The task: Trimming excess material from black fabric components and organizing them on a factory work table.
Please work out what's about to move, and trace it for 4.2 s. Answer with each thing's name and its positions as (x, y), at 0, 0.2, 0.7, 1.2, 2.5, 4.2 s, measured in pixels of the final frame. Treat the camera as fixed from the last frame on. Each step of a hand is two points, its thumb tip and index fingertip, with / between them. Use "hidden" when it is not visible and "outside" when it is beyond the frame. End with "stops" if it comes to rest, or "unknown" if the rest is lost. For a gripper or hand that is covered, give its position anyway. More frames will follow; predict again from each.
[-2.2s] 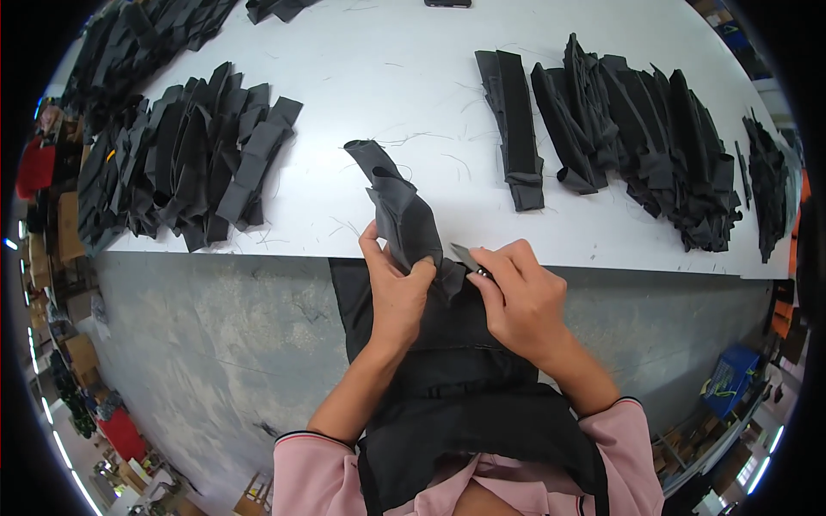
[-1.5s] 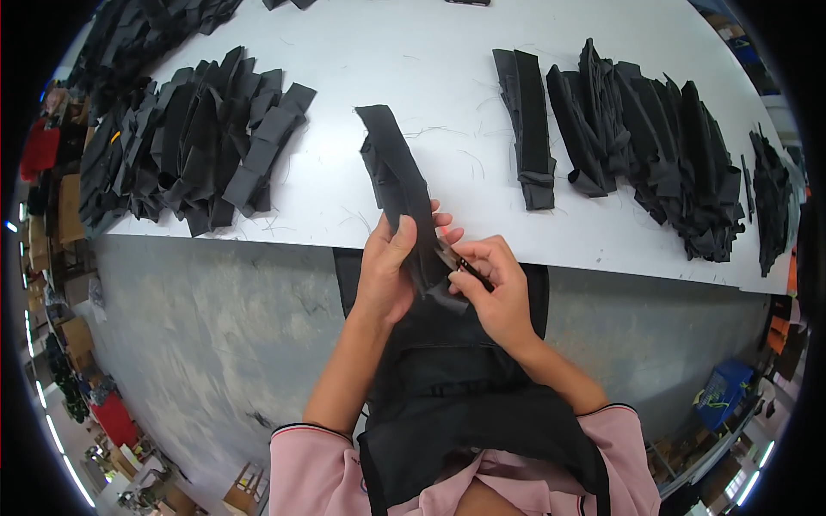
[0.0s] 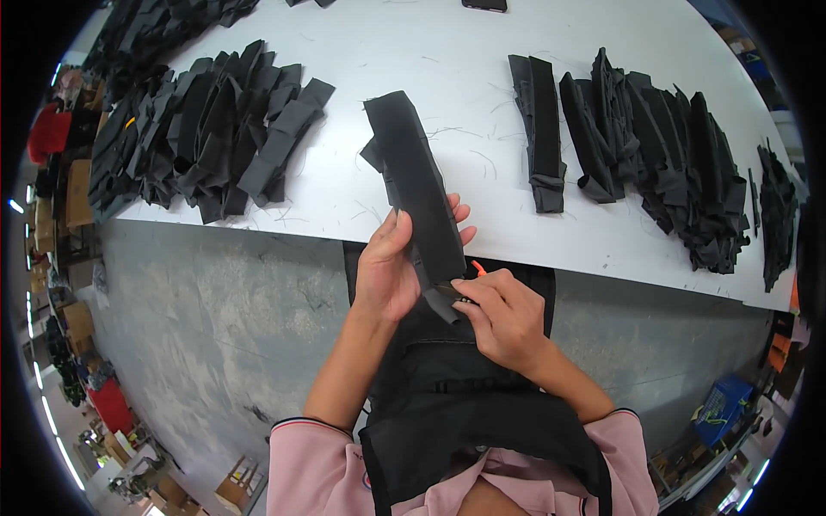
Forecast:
black fabric strip with loops: (421, 200) (421, 202) (418, 204) (415, 208) (429, 225) (437, 237)
thread snips with orange cord: (462, 294) (465, 292) (461, 295) (458, 272) (481, 267) (470, 278)
left hand: (399, 206)/(435, 189) (396, 213)/(435, 194) (400, 215)/(432, 194) (408, 233)/(434, 204) (410, 236)/(435, 229) (426, 234)/(464, 240)
right hand: (466, 301)/(464, 284) (470, 301)/(467, 282) (463, 303)/(462, 284) (457, 281)/(460, 259) (489, 278)/(491, 263) (447, 285)/(456, 263)

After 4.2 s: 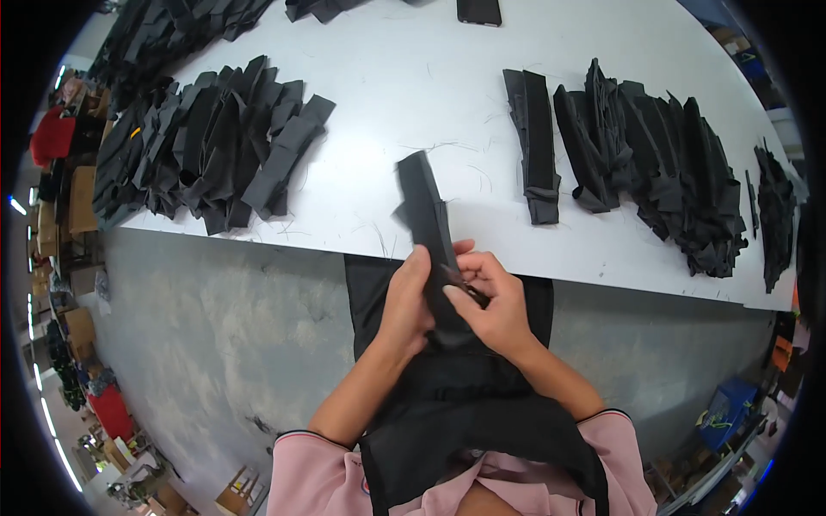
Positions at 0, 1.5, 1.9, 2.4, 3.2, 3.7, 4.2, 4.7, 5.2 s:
black fabric strip with loops: (435, 248) (432, 275) (438, 276) (442, 272) (450, 292) (440, 284) (438, 268) (430, 256) (468, 289)
thread snips with orange cord: (467, 288) (495, 261) (490, 265) (462, 259) (513, 236) (497, 239) (506, 238) (502, 239) (518, 222)
left hand: (424, 245)/(461, 250) (438, 265)/(453, 272) (454, 273)/(462, 278) (459, 279)/(462, 269) (434, 253)/(480, 240) (458, 265)/(455, 230) (459, 274)/(458, 228) (450, 274)/(461, 230) (481, 299)/(449, 218)
right hand: (444, 294)/(454, 273) (489, 266)/(495, 249) (486, 270)/(492, 256) (468, 266)/(470, 249) (483, 243)/(490, 237) (491, 242)/(500, 225) (500, 244)/(510, 228) (503, 245)/(509, 232) (483, 228)/(488, 225)

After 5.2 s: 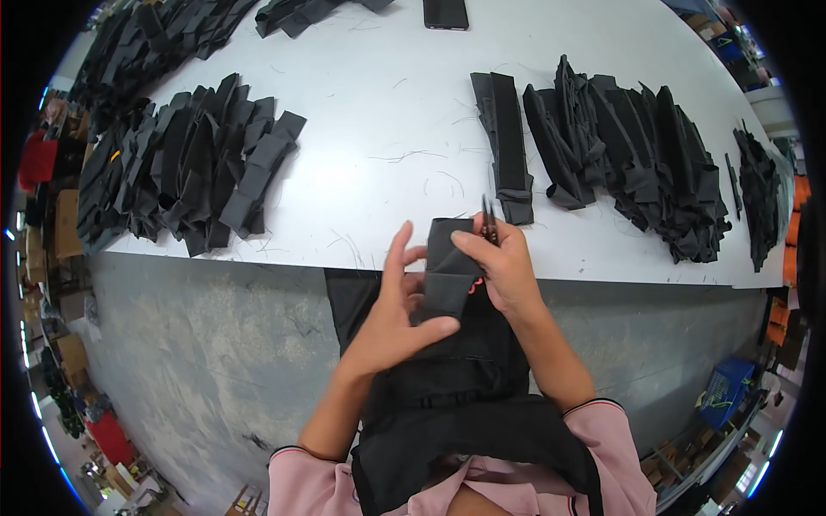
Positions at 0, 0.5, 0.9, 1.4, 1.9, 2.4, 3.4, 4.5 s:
black fabric strip with loops: (443, 297) (416, 284) (417, 290) (419, 292) (423, 289) (426, 276) (418, 305) (419, 328)
thread snips with orange cord: (489, 226) (468, 275) (465, 275) (457, 272) (447, 278) (452, 274) (446, 297) (442, 310)
left hand: (456, 306)/(417, 228) (426, 268)/(428, 260) (429, 280)/(431, 268) (433, 284)/(434, 270) (434, 285)/(433, 269) (430, 288)/(412, 248) (426, 308)/(432, 304) (430, 332)/(432, 330)
right hand: (454, 236)/(459, 231) (466, 277)/(475, 258) (467, 277)/(469, 263) (461, 277)/(460, 263) (449, 285)/(452, 267) (446, 276)/(453, 260) (448, 310)/(446, 287) (454, 319)/(442, 303)

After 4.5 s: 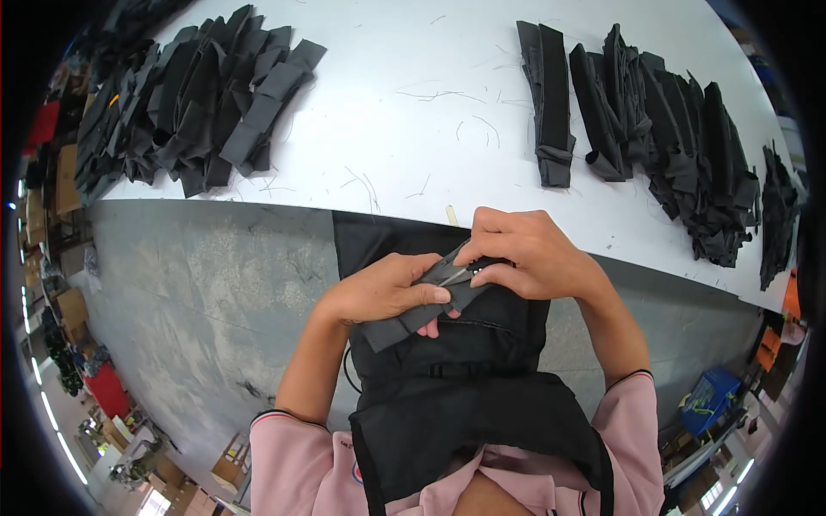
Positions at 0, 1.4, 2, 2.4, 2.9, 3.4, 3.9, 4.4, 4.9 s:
black fabric strip with loops: (439, 286) (448, 279) (450, 308) (448, 273) (446, 239) (443, 229) (447, 231) (447, 237) (459, 238)
thread snips with orange cord: (469, 270) (485, 271) (475, 284) (480, 261) (478, 258) (484, 254) (507, 230) (493, 223) (491, 229)
left hand: (451, 292)/(452, 290) (456, 282)/(460, 282) (458, 313)/(451, 317) (456, 288)/(464, 287) (438, 224)/(460, 231) (442, 225)/(455, 216) (447, 241)/(455, 214) (446, 246)/(456, 225) (455, 254)/(455, 213)
right hand: (481, 281)/(470, 262) (499, 278)/(493, 253) (487, 294)/(474, 276) (493, 279)/(485, 260) (485, 268)/(488, 249) (489, 264)/(490, 245) (502, 240)/(509, 218) (497, 237)/(505, 217) (500, 238)/(500, 215)

